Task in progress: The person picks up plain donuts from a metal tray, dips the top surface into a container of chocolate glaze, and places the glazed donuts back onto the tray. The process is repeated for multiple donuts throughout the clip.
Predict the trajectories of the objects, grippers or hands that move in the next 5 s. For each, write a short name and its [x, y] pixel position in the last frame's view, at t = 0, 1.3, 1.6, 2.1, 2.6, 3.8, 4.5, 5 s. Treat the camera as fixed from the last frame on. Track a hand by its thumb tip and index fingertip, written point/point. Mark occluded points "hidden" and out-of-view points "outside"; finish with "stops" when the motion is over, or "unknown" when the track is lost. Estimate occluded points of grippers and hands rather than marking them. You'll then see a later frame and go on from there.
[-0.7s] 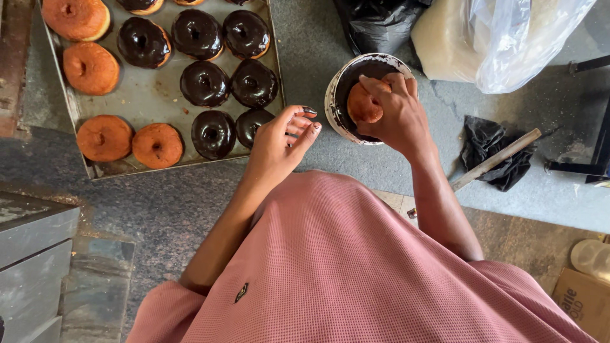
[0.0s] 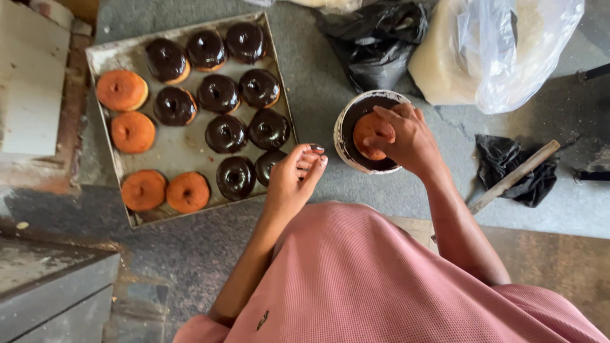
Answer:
ring donut: [374, 135] [372, 134] [373, 135] [375, 136] [387, 133] [394, 132] [391, 135] [392, 130]
left hand: [325, 159]/[321, 150] [327, 160]/[321, 153] [327, 160]/[322, 153] [326, 162]/[322, 154] [327, 163]/[322, 155] [338, 164]/[333, 156] stops
right hand: [370, 144]/[379, 107] [365, 151]/[374, 108] [367, 147]/[374, 110] [369, 145]/[377, 109] [381, 146]/[393, 104] [400, 143]/[406, 103] [392, 145]/[402, 111] [387, 141]/[406, 104]

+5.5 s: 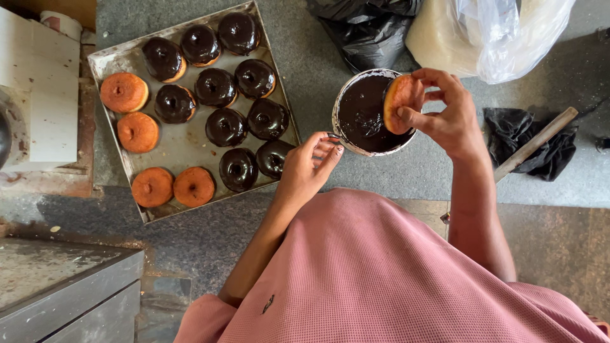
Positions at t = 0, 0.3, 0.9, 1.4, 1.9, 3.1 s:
ring donut: [401, 104] [400, 106] [400, 108] [412, 101] [429, 91] [407, 100]
left hand: [340, 149]/[336, 140] [340, 148]/[335, 139] [341, 150]/[335, 140] [341, 152]/[335, 141] [343, 152]/[335, 139] [404, 133]/[379, 73]
right hand: [397, 116]/[415, 75] [397, 118]/[416, 78] [400, 121]/[415, 79] [419, 113]/[427, 71] [444, 106]/[449, 60] [417, 105]/[418, 69]

